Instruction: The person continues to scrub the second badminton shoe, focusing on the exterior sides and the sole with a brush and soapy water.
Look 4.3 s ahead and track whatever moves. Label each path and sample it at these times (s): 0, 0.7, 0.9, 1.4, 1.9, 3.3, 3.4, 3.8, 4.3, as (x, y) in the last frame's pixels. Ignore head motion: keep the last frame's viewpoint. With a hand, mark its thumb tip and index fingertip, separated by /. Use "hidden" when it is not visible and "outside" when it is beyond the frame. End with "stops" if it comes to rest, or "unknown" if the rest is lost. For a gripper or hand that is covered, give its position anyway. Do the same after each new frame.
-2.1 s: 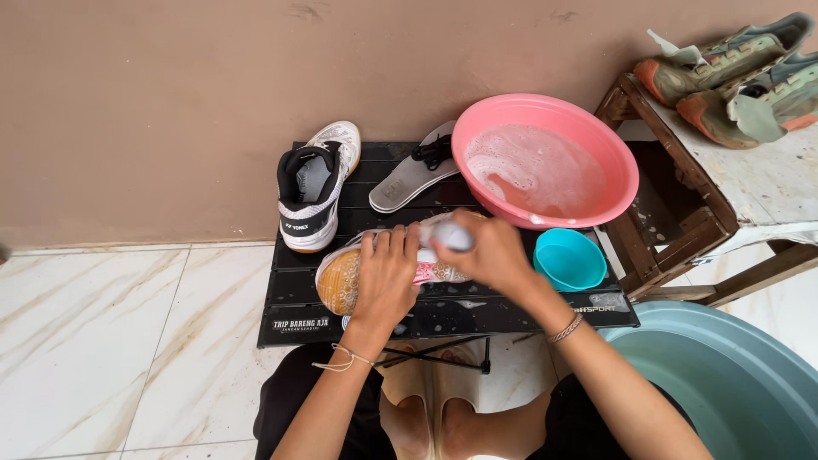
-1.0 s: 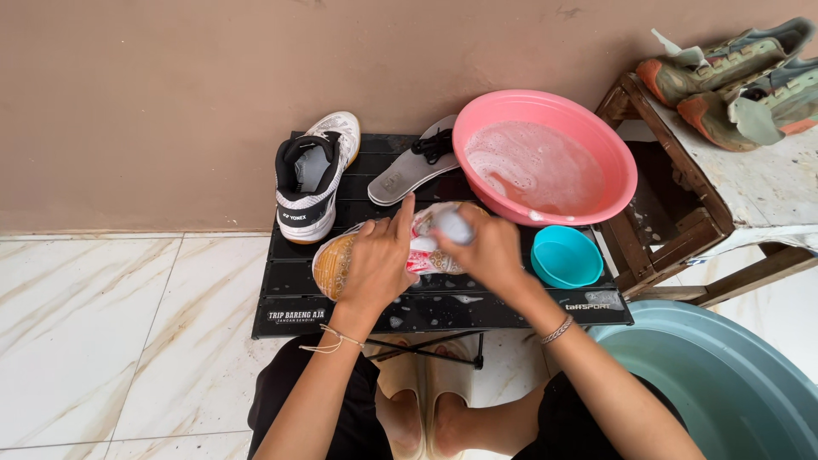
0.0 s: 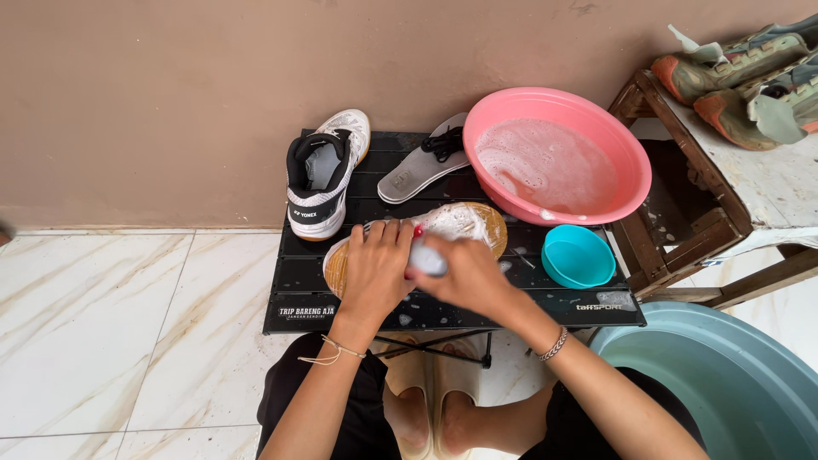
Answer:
white badminton shoe with red accents: (414, 248) (416, 247) (414, 246) (413, 248) (414, 252) (391, 246) stops
small grey-blue scrub brush: (427, 258) (426, 264) (474, 228) (485, 218) (491, 216) (489, 227) stops
left hand: (409, 276)/(408, 224) (408, 276)/(408, 228) (412, 273)/(406, 224) (420, 278)/(412, 219) (443, 281)/(413, 231) (429, 233)/(404, 203) (427, 237)/(406, 207) (426, 239)/(405, 207) (430, 245)/(411, 210)
right hand: (412, 274)/(419, 254) (416, 279)/(416, 266) (461, 239)/(477, 220) (468, 222)/(484, 214) (470, 218)/(485, 211) (477, 237)/(494, 227) (469, 231)/(485, 219) (464, 231)/(479, 222) (465, 233)/(481, 226)

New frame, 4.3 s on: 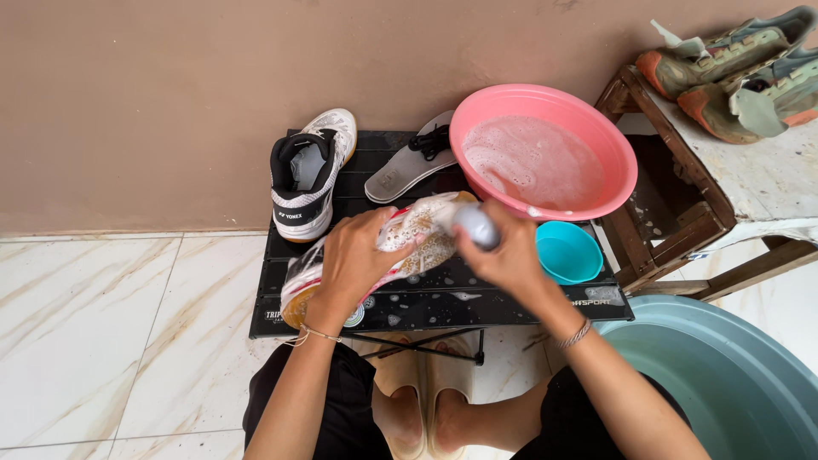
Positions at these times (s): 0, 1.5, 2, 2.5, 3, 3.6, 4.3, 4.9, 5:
small grey-blue scrub brush: (473, 225) (490, 213) (476, 229) (504, 215) (491, 228) (498, 215) (507, 208) (464, 261) (475, 247)
left hand: (417, 246)/(397, 211) (419, 250)/(400, 213) (421, 255)/(403, 215) (424, 266)/(409, 227) (427, 265)/(412, 227) (418, 251)/(401, 213) (406, 244)/(388, 207) (416, 247)/(401, 213) (419, 244)/(406, 213)
right hand: (452, 233)/(468, 226) (468, 218)/(488, 219) (451, 238)/(472, 234) (484, 216)/(499, 219) (462, 231)/(481, 230) (480, 218)/(493, 223) (494, 202)/(504, 212) (447, 268)/(464, 266) (457, 249)/(473, 248)

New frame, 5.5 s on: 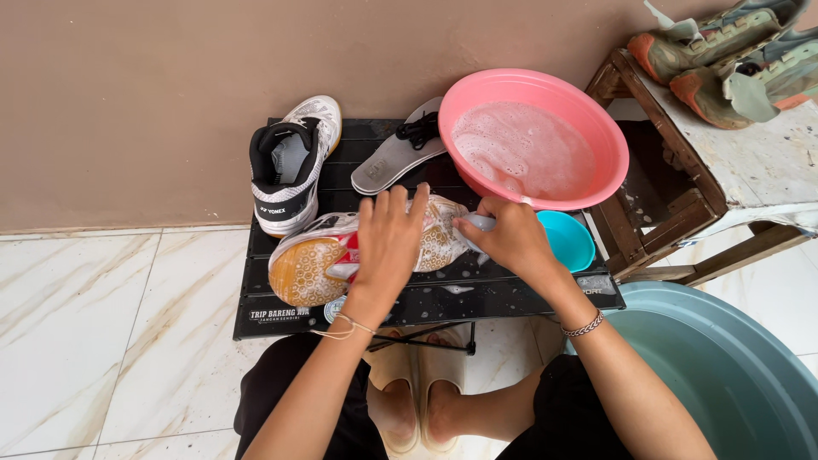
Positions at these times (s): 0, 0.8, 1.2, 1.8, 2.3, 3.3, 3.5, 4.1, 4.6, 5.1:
white badminton shoe with red accents: (372, 249) (366, 233) (366, 243) (363, 238) (361, 237) (369, 238) (373, 241) (392, 244) (392, 246) (381, 246)
small grey-blue scrub brush: (473, 226) (469, 226) (445, 245) (455, 236) (456, 239) (441, 241) (438, 239) (455, 235) (453, 220) (443, 221)
left hand: (421, 213)/(423, 189) (393, 269)/(394, 191) (397, 266)/(382, 202) (390, 259)/(377, 201) (356, 226)/(315, 184) (381, 266)/(292, 175) (393, 264)/(296, 178) (408, 259)/(301, 188) (413, 263)/(304, 198) (388, 256)/(288, 193)
right hand: (460, 225)/(478, 226) (453, 234)/(473, 223) (432, 250)/(454, 248) (440, 243)/(460, 238) (440, 243)/(458, 242) (417, 245)/(438, 249) (418, 243)/(444, 244) (429, 241)/(458, 242) (434, 230)/(459, 226) (424, 222)/(454, 228)

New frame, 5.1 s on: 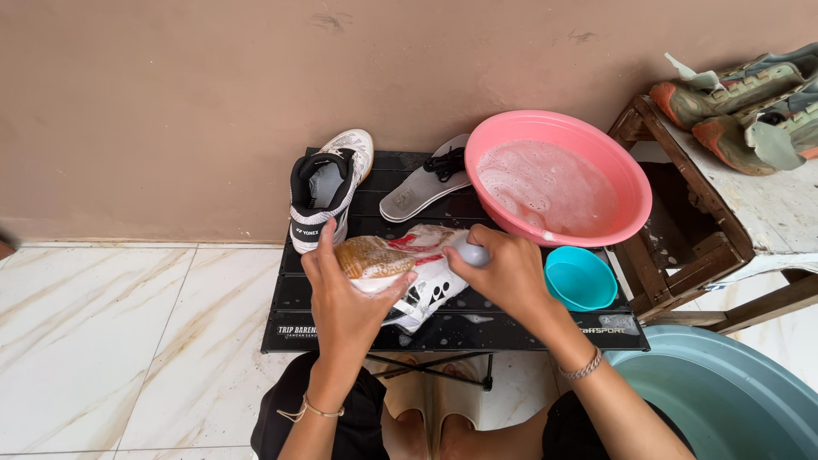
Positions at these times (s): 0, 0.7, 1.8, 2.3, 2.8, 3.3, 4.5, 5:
white badminton shoe with red accents: (409, 268) (414, 268) (427, 270) (424, 269) (422, 261) (417, 257) (420, 275) (423, 269)
small grey-blue scrub brush: (468, 249) (433, 284) (437, 284) (454, 262) (460, 266) (449, 274) (463, 270) (452, 290)
left hand: (415, 278)/(327, 216) (409, 299)/(313, 210) (414, 302)/(346, 219) (422, 300)/(355, 218) (415, 303)/(364, 214) (378, 310)/(368, 227) (398, 326)/(354, 267) (399, 332)/(385, 249)
right hand: (450, 248)/(479, 256) (406, 291)/(428, 292) (413, 297)/(438, 295) (433, 268)/(455, 265) (439, 273)/(457, 271) (434, 288)/(445, 275) (451, 280)/(468, 272) (424, 306)/(438, 292)

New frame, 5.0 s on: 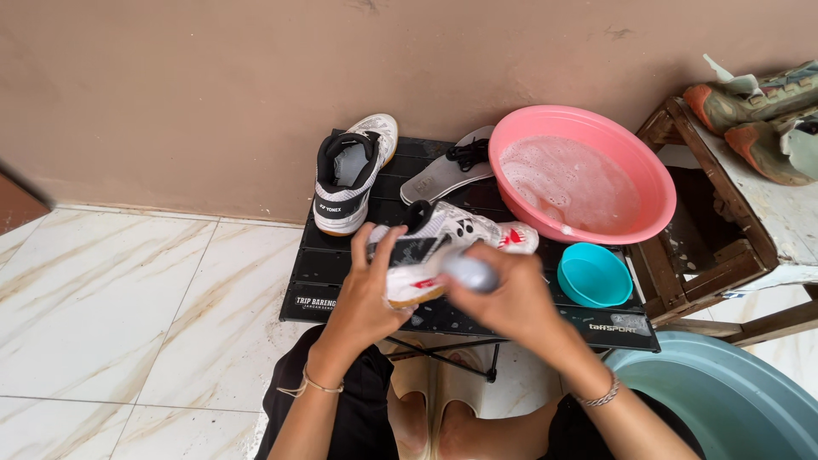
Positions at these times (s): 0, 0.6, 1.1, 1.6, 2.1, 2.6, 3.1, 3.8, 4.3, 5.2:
white badminton shoe with red accents: (441, 249) (443, 251) (448, 253) (447, 250) (443, 251) (428, 247) (425, 246) (422, 260) (420, 258) (409, 266)
small grey-blue scrub brush: (468, 271) (504, 250) (514, 242) (504, 248) (488, 267) (521, 233) (512, 221) (521, 235) (496, 254) (495, 257)
left hand: (412, 309)/(405, 227) (406, 316)/(413, 234) (408, 319)/(423, 236) (397, 312)/(418, 232) (389, 306)/(407, 230) (388, 309)/(372, 238) (427, 277)/(437, 215) (422, 279)/(444, 227) (419, 280)/(438, 227) (426, 256)/(443, 229)
right hand: (439, 284)/(454, 272) (487, 255)/(507, 246) (499, 245)/(516, 236) (484, 251)/(498, 239) (476, 284)/(485, 271) (501, 233)/(519, 230) (497, 224)/(514, 218) (504, 239)/(519, 240) (479, 262)/(492, 258) (476, 273)/(488, 263)

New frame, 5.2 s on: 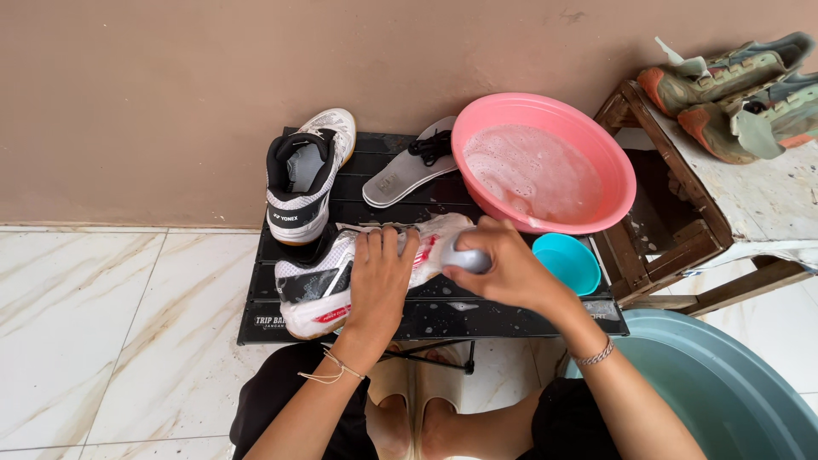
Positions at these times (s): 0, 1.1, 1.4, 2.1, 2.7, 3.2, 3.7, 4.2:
white badminton shoe with red accents: (376, 273) (375, 271) (376, 272) (376, 275) (372, 273) (375, 249) (391, 260) (392, 261)
small grey-blue scrub brush: (465, 258) (472, 256) (469, 252) (463, 259) (489, 239) (487, 236) (539, 187) (477, 201)
left hand: (393, 260)/(408, 232) (387, 284)/(412, 236) (388, 283)/(413, 240) (394, 278)/(416, 245) (393, 293)/(402, 236) (370, 282)/(365, 212) (400, 252)/(375, 239) (399, 244)/(378, 215)
right hand: (446, 276)/(458, 265) (454, 270)/(467, 259) (450, 268)/(465, 261) (444, 278)/(461, 266) (476, 250)/(490, 245) (466, 244)/(482, 237) (524, 189)/(545, 184) (457, 206)/(472, 197)

